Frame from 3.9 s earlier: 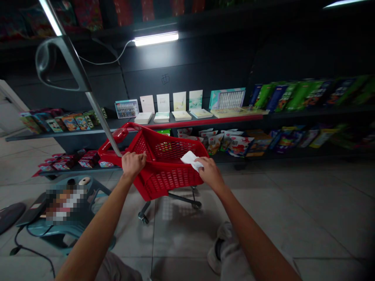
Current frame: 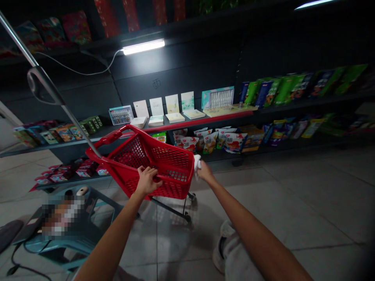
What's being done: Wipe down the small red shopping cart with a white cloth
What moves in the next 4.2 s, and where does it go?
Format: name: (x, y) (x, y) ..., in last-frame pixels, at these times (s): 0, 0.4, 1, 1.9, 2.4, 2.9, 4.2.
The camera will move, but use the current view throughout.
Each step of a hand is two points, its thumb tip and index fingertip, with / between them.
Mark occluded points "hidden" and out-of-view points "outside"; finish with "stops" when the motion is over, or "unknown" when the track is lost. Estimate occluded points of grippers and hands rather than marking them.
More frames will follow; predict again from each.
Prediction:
small red shopping cart: (151, 164) (150, 165) (152, 164) (159, 170) (166, 174) (163, 178) (163, 187)
white cloth: (197, 163) (189, 201) (196, 174) (189, 163) (185, 169) (182, 177) (155, 174)
left hand: (161, 180)/(156, 180) (160, 181)/(155, 181) (163, 181)/(159, 181) (153, 180)/(149, 185) (146, 179)/(153, 173) (143, 164)/(138, 152) (143, 174)/(137, 159)
right hand: (194, 173)/(193, 168) (188, 197)/(186, 195) (197, 181)/(195, 177) (195, 164)/(192, 160) (185, 168)/(184, 161) (183, 173)/(181, 168) (149, 169)/(149, 163)

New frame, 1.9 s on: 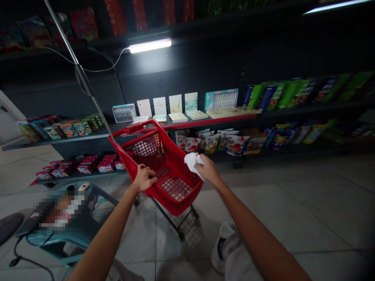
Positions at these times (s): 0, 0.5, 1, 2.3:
small red shopping cart: (163, 168) (170, 172) (167, 176) (166, 185)
white cloth: (193, 162) (188, 168) (186, 176) (158, 172)
left hand: (157, 177)/(153, 183) (150, 176)/(156, 170) (147, 162)/(142, 150) (146, 171)/(141, 156)
right hand: (198, 164)/(196, 160) (189, 167)/(188, 160) (187, 172)/(184, 167) (152, 167)/(152, 161)

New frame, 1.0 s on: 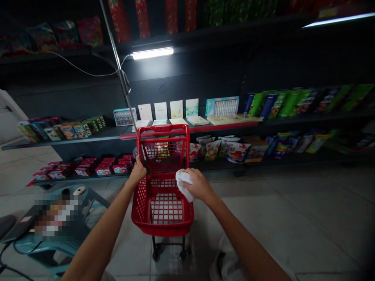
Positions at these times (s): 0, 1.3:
small red shopping cart: (164, 183) (163, 193)
white cloth: (184, 184) (156, 178)
left hand: (145, 168)/(140, 155) (143, 178)/(139, 162)
right hand: (185, 180)/(183, 175) (150, 173)/(150, 167)

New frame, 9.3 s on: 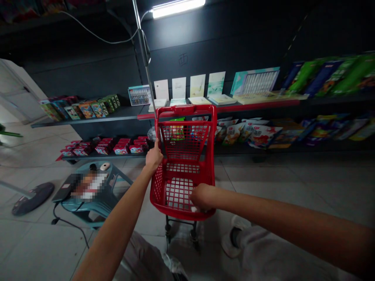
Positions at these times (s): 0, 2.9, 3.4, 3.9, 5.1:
small red shopping cart: (183, 165) (199, 153) (201, 155) (203, 154) (203, 149)
white cloth: (194, 208) (194, 168) (227, 140) (241, 136) (248, 149)
left hand: (158, 151)/(155, 138) (182, 185)/(173, 188) (178, 165)/(171, 174) (189, 168)/(181, 180) (185, 159)/(176, 171)
right hand: (203, 210)/(199, 209) (187, 158)/(188, 155) (234, 147)/(227, 139) (250, 143)/(250, 133) (245, 154)/(252, 146)

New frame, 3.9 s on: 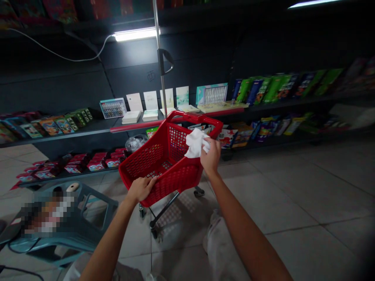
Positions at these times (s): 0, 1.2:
white cloth: (196, 143) (207, 153)
left hand: (157, 178)/(152, 190) (153, 169)/(147, 182)
right hand: (204, 148)/(202, 140) (205, 158)/(210, 150)

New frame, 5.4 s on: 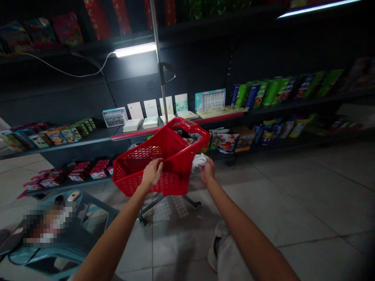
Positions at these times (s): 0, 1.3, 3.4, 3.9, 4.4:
small red shopping cart: (161, 162) (150, 169) (150, 173) (151, 172) (153, 170)
white cloth: (199, 162) (165, 159) hidden hidden (198, 179)
left hand: (161, 163)/(163, 162) (135, 170)/(138, 176) (125, 173)/(125, 181) (122, 173)/(129, 176) (124, 169)/(129, 174)
right hand: (203, 157)/(204, 155) (164, 159)/(164, 148) unknown

